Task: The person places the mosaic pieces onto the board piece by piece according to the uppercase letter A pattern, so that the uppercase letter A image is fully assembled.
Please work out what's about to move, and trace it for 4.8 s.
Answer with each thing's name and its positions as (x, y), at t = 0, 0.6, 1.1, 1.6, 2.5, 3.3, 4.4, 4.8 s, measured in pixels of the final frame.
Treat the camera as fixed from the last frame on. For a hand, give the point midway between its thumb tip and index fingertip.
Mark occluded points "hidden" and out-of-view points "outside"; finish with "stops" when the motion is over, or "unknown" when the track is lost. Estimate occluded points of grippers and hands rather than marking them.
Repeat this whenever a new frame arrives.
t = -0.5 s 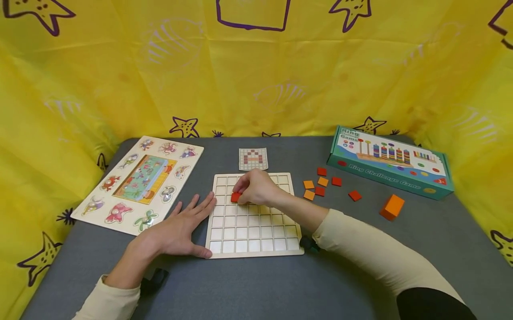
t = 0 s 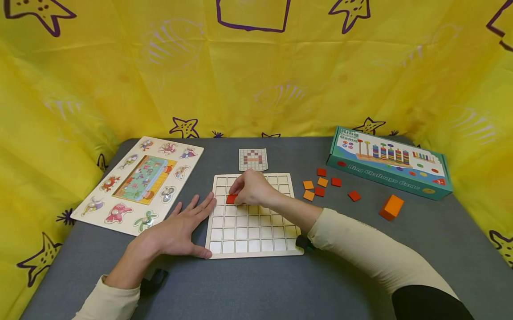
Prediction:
red square mosaic tile: (319, 192) (319, 192) (319, 192) (319, 192) hidden (319, 191) (319, 190) (308, 193)
right hand: (229, 202) (229, 202) (231, 202) (248, 194) (296, 186) (316, 193) (317, 192) (304, 194)

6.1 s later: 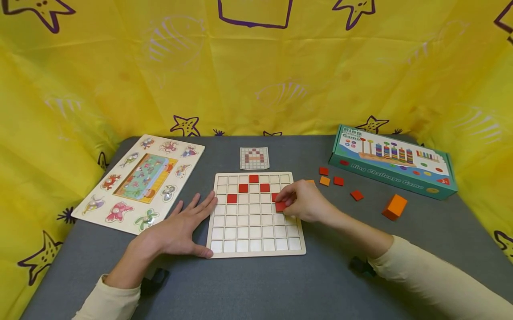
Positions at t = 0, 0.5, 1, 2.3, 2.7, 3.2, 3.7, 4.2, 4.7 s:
right hand: (279, 209) (277, 210) (276, 210) (304, 190) (324, 183) (334, 182) stops

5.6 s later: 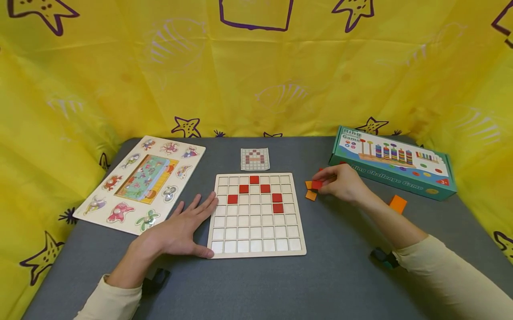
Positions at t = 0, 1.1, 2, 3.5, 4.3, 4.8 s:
red square mosaic tile: (317, 185) (272, 199) (241, 207) (232, 209) stops
right hand: (315, 187) (268, 202) (239, 211) (231, 212) (239, 210) (259, 203)

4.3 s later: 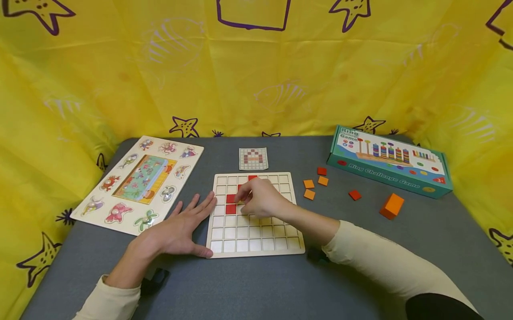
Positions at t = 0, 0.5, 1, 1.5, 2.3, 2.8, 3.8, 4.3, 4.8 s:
red square mosaic tile: (354, 195) (354, 195) (354, 195) (354, 194) (354, 194) (354, 195) (351, 195) (343, 195) (327, 198)
right hand: (238, 209) (258, 202) (283, 195) (316, 192) (350, 193) (352, 196) (350, 197) (341, 197) (325, 200)

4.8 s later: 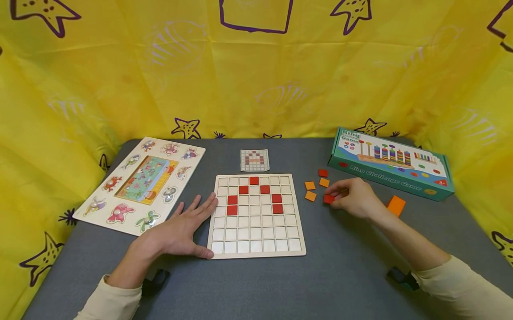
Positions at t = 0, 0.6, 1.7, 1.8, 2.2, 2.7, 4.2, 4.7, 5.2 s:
red square mosaic tile: (329, 199) (307, 206) (281, 218) stops
right hand: (326, 201) (305, 209) (281, 223) (280, 223) (279, 223) (278, 223) (314, 184) (323, 177) (324, 174)

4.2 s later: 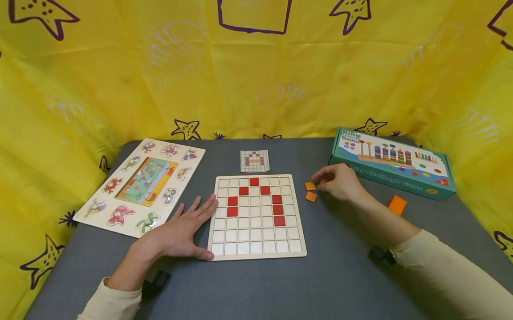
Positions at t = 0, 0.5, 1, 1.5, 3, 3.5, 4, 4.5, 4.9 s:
red square mosaic tile: hidden (323, 174) (323, 174) (323, 173) (318, 175) (308, 178) (298, 183) (283, 190) (272, 196)
right hand: (315, 185) (323, 177) (324, 174) (323, 174) (317, 176) (307, 179) (296, 184) (279, 192) (268, 199)

